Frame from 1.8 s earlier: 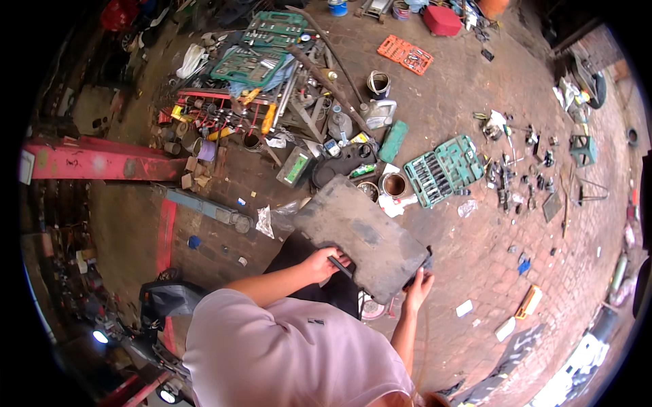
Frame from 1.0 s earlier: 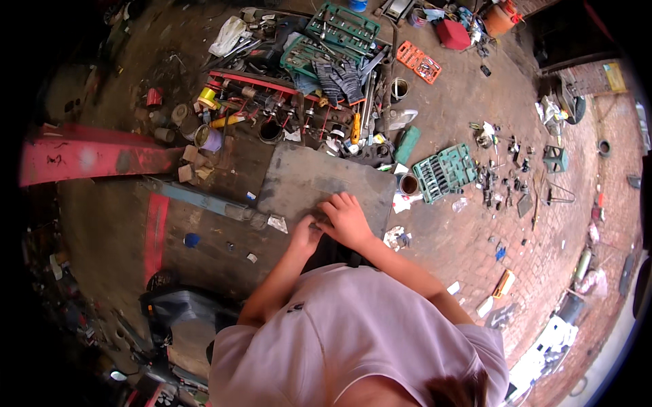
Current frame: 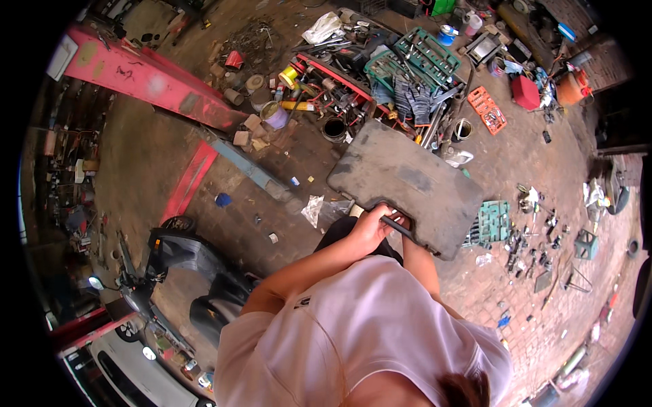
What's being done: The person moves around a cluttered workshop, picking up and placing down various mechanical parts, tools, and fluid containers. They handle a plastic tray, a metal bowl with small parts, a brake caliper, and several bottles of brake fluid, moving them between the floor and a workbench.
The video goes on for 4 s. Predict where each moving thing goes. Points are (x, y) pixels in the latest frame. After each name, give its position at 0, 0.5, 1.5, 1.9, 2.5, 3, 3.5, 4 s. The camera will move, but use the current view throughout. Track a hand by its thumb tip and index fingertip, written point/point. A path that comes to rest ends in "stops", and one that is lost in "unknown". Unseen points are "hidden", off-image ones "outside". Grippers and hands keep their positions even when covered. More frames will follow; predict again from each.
dark gray plastic tool case: (405, 187) (430, 197) (448, 193) (454, 192) (448, 200) (480, 233) (456, 252) (412, 269)
left hand: (388, 209)/(390, 210) (408, 251)/(403, 244) (474, 124)/(477, 116) (469, 130)/(473, 122) (419, 240)/(435, 219) (463, 226)/(459, 217) (443, 247)/(441, 243) (407, 259)/(404, 254)

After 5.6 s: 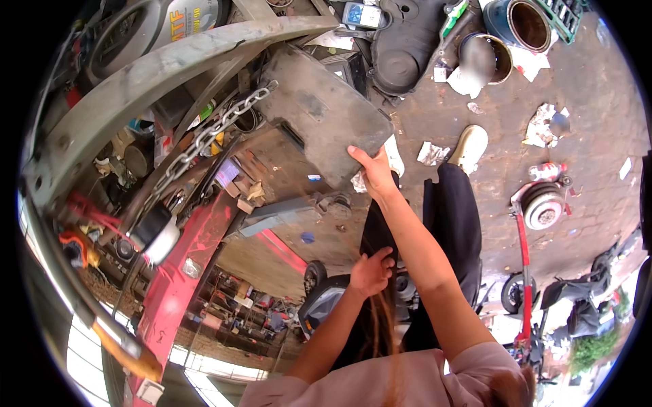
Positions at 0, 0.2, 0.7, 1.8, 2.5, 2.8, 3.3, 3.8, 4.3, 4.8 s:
dark gray plastic tool case: (324, 114) (308, 88) (289, 45) (292, 41) hidden hidden hidden hidden hidden hidden
left hand: (362, 254)/(390, 247) (347, 258)/(379, 260) (349, 262)/(366, 260) (386, 221)/(398, 221) (501, 196)/(488, 181) (610, 163)/(588, 147) unknown
right hand: (352, 148)/(364, 130) (312, 120)/(324, 102) (267, 74)/(285, 65) (501, 281)/(499, 287) (512, 315)/(510, 303) (523, 302)/(523, 301) (521, 301)/(516, 295) (520, 298)/(503, 299) (595, 268)/(590, 267) (616, 281)/(615, 280)

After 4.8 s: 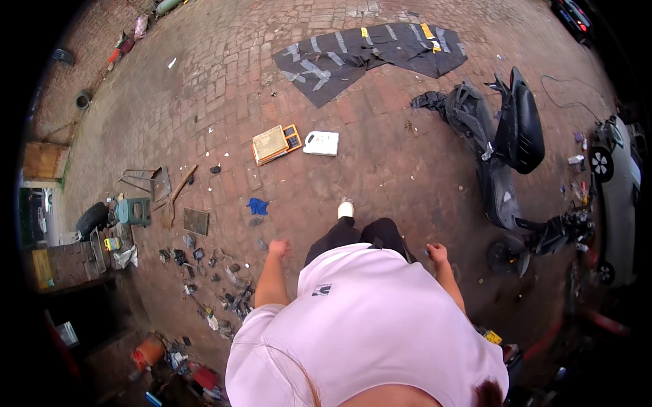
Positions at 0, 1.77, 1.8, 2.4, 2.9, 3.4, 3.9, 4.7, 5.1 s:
ratchet wrench with dark handle: hidden (298, 48) (298, 48) (298, 48) (298, 49) (307, 48) (290, 58) (227, 78) (209, 97)
small dark round part: hidden (273, 95) (273, 95) (273, 95) (271, 96) (281, 87) (276, 81) hidden hidden
left hand: (289, 238)/(291, 239) (287, 76)/(290, 78) (288, 79)/(290, 81) (289, 106)/(288, 111) (276, 102)/(276, 109) (289, 90)/(289, 96) (283, 86)/(286, 89) (240, 155)/(244, 156) (211, 114)/(208, 107)
right hand: (429, 244)/(429, 246) (353, 38)/(355, 41) (346, 38)/(348, 41) (312, 54)/(312, 55) (304, 54)/(306, 52) (307, 51)/(310, 47) (293, 57)/(294, 60) (226, 78)/(229, 81) (207, 101)/(210, 103)

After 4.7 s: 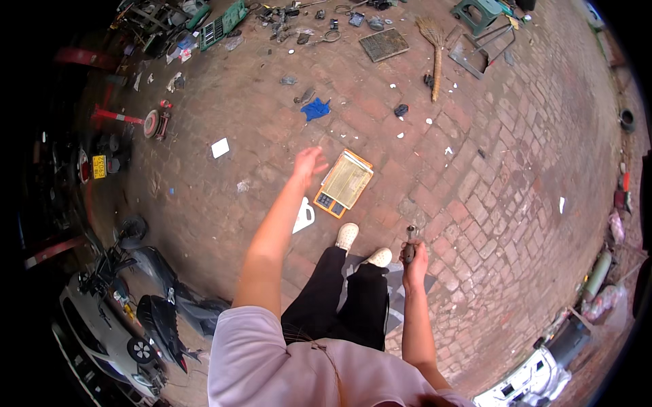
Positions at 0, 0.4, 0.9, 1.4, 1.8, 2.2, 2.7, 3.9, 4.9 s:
ratchet wrench with dark handle: (410, 246) (371, 210) (231, 159) (143, 141) (118, 69) (105, 82) (100, 67) (121, 28) outside
small metal socket bit: hidden hidden (390, 65) (249, 8) (155, 14) (170, 3) outside (160, 40) (167, 52)
left hand: (318, 151)/(319, 153) (364, 182)/(384, 189) (221, 159)/(237, 156) (146, 149)/(152, 143) (128, 66)/(137, 61) (113, 82)/(119, 79) (107, 68)/(111, 66) (129, 27)/(134, 25) outside
right hand: (416, 244)/(409, 241) (378, 200)/(367, 201) (386, 71)/(380, 65) outside/(240, 3) (154, 10)/(155, 14) outside/(171, 2) outside (155, 42)/(165, 37) (164, 52)/(173, 50)

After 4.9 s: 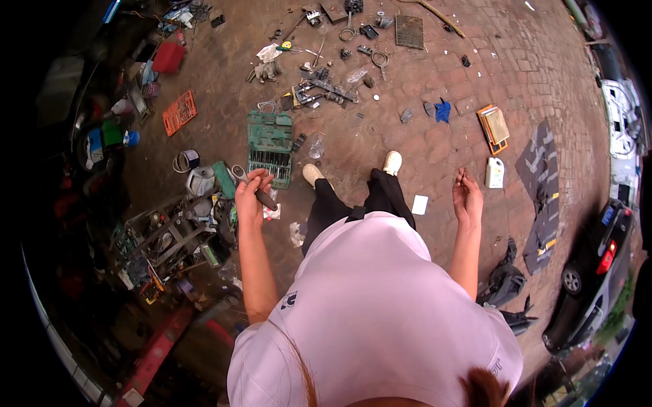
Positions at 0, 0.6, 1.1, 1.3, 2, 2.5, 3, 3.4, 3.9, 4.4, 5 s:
ratchet wrench with dark handle: (255, 187) (330, 158) (359, 146) (371, 147) (376, 166) (281, 251) (236, 270) (207, 284) (160, 288) (130, 253) (132, 255)
small metal socket bit: (461, 175) (512, 147) (507, 139) (493, 128) (407, 156) hidden hidden hidden hidden hidden hidden
left hand: (258, 178)/(262, 171) (338, 151)/(340, 144) (363, 137)/(366, 128) (377, 140)/(381, 132) (380, 173)/(374, 159) (286, 255)/(277, 250) (239, 271)/(233, 269) (205, 282)/(202, 278) (161, 286)/(160, 284) (133, 255)/(130, 251) (164, 300)/(162, 300)
right hand: (465, 178)/(463, 168) (515, 149)/(512, 140) (509, 142)/(504, 133) (498, 132)/(490, 122) (411, 159)/(397, 144) (283, 243)/(281, 245) (236, 268)/(233, 270) (194, 271)/(195, 270) (190, 225)/(190, 224) (217, 272)/(218, 270) (230, 256)/(233, 256)

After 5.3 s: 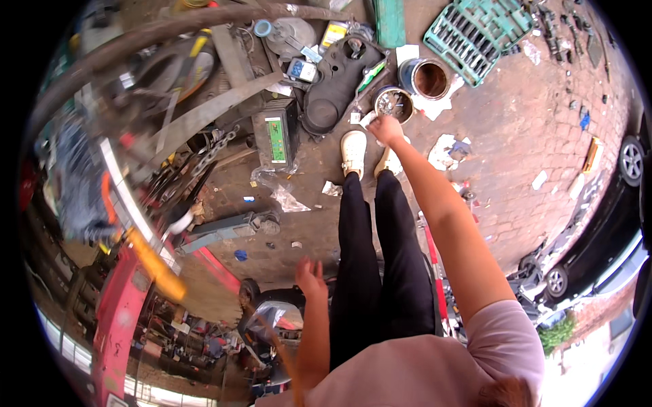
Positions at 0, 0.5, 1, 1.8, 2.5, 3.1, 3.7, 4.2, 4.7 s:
black plastic engine timing cover: (339, 83) (343, 85) (414, 133) (423, 118) (421, 118) (434, 120) (431, 123) (441, 125) (480, 170)
round metal engine mount: hidden (359, 43) (359, 43) (389, 63) (391, 127) (406, 126) (397, 125) (409, 126) (449, 157)
gray metal mounting bracket: hidden (297, 84) (297, 84) (297, 84) (297, 84) (291, 90) (427, 124) (442, 141) (472, 182)
left hand: (304, 261)/(305, 258) (333, 218)/(338, 212) (330, 123)/(329, 120) (373, 85)/(368, 79) (337, 108)/(339, 104) (299, 89)/(299, 94) (425, 149)/(420, 133) (377, 164)/(377, 151) (365, 201)/(366, 192)
right hand: (366, 126)/(375, 125) (352, 103)/(361, 105) (426, 159)/(423, 167) (429, 146)/(427, 147) (435, 145)/(432, 146) (453, 149)/(450, 148) (444, 150)/(441, 150) (450, 153)/(448, 152) (472, 196)/(470, 196)

